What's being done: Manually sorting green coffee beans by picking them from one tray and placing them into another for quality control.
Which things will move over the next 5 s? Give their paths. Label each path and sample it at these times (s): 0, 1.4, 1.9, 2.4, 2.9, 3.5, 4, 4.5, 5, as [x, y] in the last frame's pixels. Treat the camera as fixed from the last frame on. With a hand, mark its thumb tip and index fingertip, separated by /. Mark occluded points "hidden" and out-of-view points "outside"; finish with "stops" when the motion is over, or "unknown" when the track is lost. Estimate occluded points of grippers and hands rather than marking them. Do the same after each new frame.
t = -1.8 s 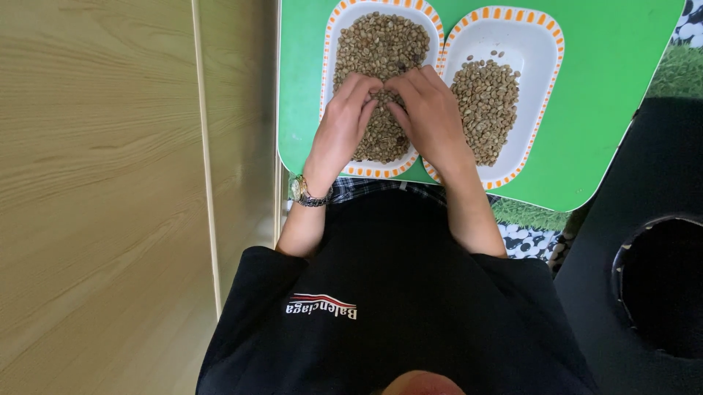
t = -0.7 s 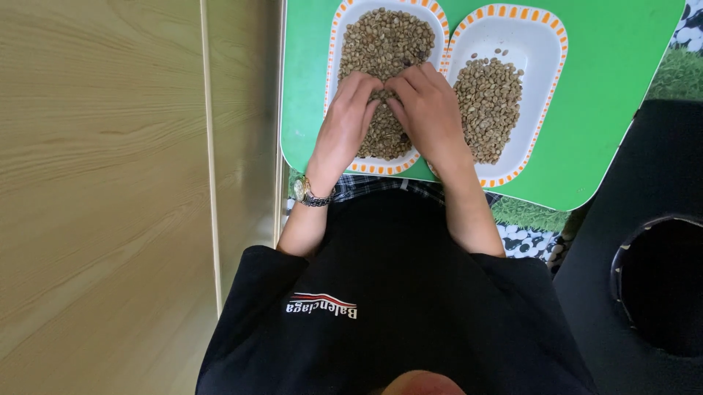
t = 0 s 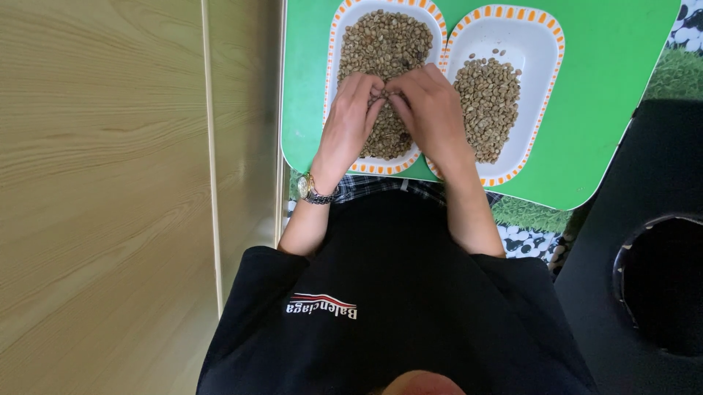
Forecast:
left hand: [382, 103]/[382, 88] [454, 117]/[459, 114] [479, 127]/[476, 124] [393, 115]/[389, 116] [382, 116]/[381, 96] [388, 121]/[394, 96] [395, 115]/[397, 94] stops
right hand: [391, 97]/[389, 91] [514, 119]/[515, 105] [518, 119]/[520, 109] [436, 125]/[435, 115] [413, 122]/[408, 93] [405, 115]/[402, 97] [402, 113]/[403, 102] [402, 117]/[404, 104] [400, 122]/[401, 106]

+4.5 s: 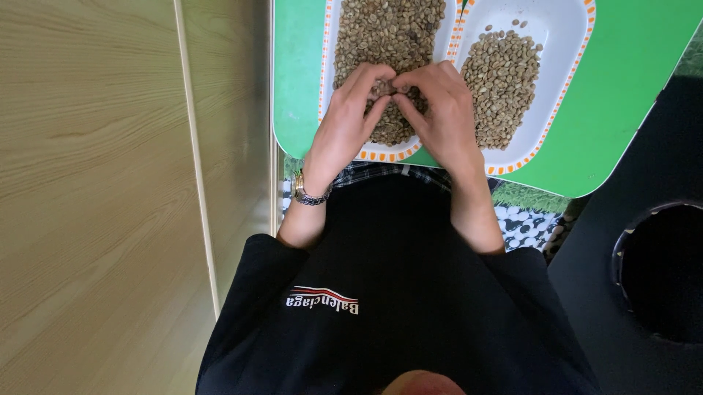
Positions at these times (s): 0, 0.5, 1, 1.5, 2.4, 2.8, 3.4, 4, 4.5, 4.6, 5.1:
small bunch of green coffee beans: [384, 89] [387, 91] [400, 92] [498, 94] [522, 100] [525, 98] [524, 100] hidden hidden hidden hidden
left hand: [389, 100]/[392, 75] [386, 100]/[395, 73] [396, 101]/[406, 71] [489, 88]/[507, 64] [502, 100]/[537, 80] [517, 97]/[540, 68] [530, 110]/[546, 74] [393, 75]/[389, 56] [366, 95]/[371, 55] [368, 99]/[374, 58] [382, 92]/[384, 59]
right hand: [395, 97]/[397, 83] [392, 103]/[393, 85] [397, 101]/[401, 88] [485, 90]/[492, 85] [503, 98]/[518, 95] [502, 95]/[521, 92] [503, 92]/[514, 91] [419, 96]/[434, 63] [399, 98]/[396, 57] [396, 97]/[389, 64] [391, 87]/[390, 65]

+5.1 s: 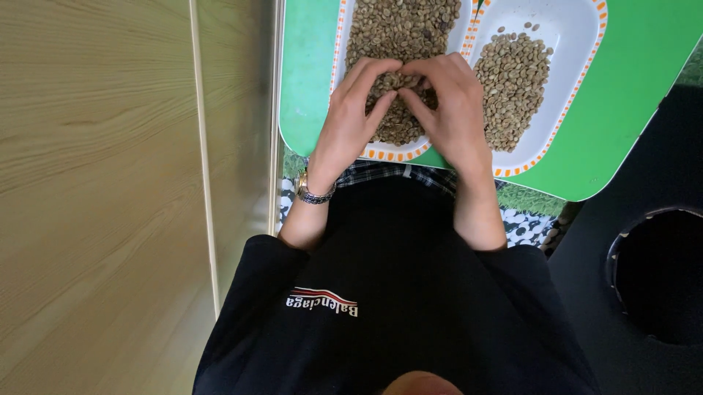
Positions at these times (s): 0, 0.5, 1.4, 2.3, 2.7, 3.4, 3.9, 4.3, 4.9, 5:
handful of green coffee beans: [393, 82] [392, 82] [389, 83] [453, 95] [496, 97] [503, 97] [503, 101] [494, 101] [489, 95] [491, 96]
left hand: [394, 97]/[399, 65] [399, 96]/[403, 65] [397, 92]/[402, 66] [471, 98]/[481, 83] [491, 83]/[516, 69] [494, 85]/[528, 66] [498, 89]/[526, 68] [493, 86]/[521, 63] [487, 81]/[518, 61] [487, 81]/[521, 61]
right hand: [403, 93]/[404, 70] [405, 89]/[409, 73] [406, 85]/[407, 72] [498, 99]/[507, 89] [525, 112]/[544, 94] [553, 96]/[555, 81] [531, 84]/[551, 79] [526, 77]/[542, 75] [497, 94]/[541, 66] [506, 92]/[539, 68]

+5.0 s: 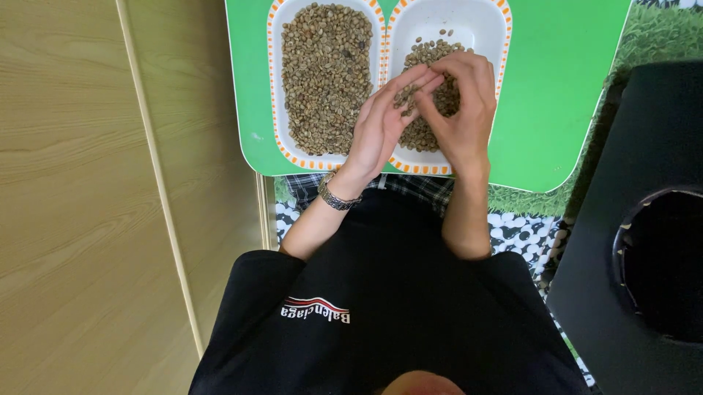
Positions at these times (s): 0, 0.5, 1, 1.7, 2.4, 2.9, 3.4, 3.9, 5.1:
left hand: [396, 86]/[425, 65] [397, 88]/[425, 66] [399, 90]/[428, 71] [400, 90]/[430, 73] [400, 94]/[429, 76] [400, 97]/[430, 80] [397, 80]/[427, 59] [394, 74]/[426, 50] [401, 79]/[436, 57]
right hand: [418, 93]/[433, 67] [422, 87]/[431, 65] [416, 90]/[428, 70] [423, 86]/[427, 74] [433, 84]/[431, 76] [438, 83]/[438, 73] [417, 96]/[418, 84] [411, 101]/[415, 88] [409, 89]/[426, 81]

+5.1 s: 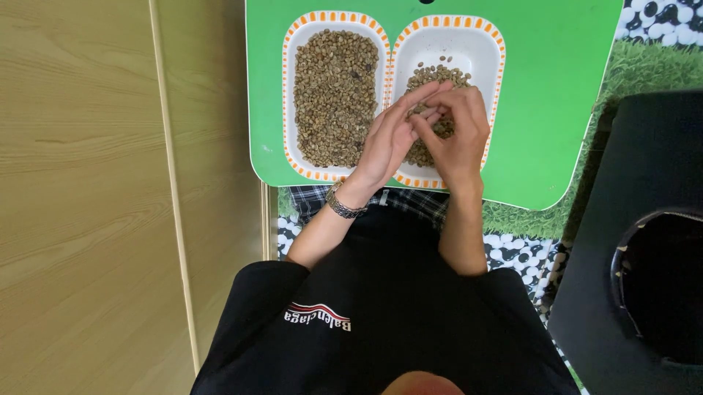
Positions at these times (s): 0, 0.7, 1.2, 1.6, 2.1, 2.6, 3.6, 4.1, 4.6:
left hand: [405, 100]/[436, 81] [405, 97]/[437, 80] [411, 102]/[437, 83] [412, 103]/[436, 84] [413, 104]/[437, 83] [416, 105]/[437, 84] [399, 98]/[426, 79] [420, 117]/[424, 76] [338, 93]/[341, 83]
right hand: [411, 110]/[427, 102] [401, 118]/[425, 95] [433, 94]/[439, 90] [433, 97]/[441, 91] [437, 95]/[441, 91] [444, 94]/[449, 91] [465, 95]/[453, 91] [453, 109]/[447, 95] [431, 107]/[428, 99]

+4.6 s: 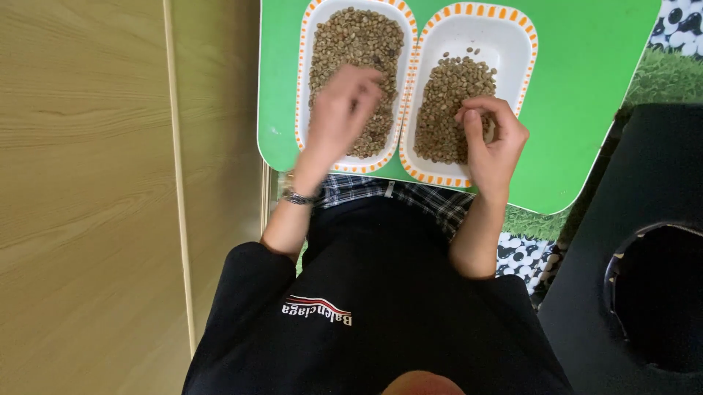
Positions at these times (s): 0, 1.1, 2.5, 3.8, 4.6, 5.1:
left hand: [375, 90]/[380, 80] [340, 64]/[339, 59] [441, 106]/[448, 106] [454, 121]/[465, 109] [464, 125]/[474, 104] [399, 121]/[394, 115]
right hand: [469, 113]/[467, 105] [439, 98]/[433, 93] [448, 111]/[448, 109] [452, 117]/[459, 114] [457, 119]/[458, 122] [435, 111]/[440, 103]

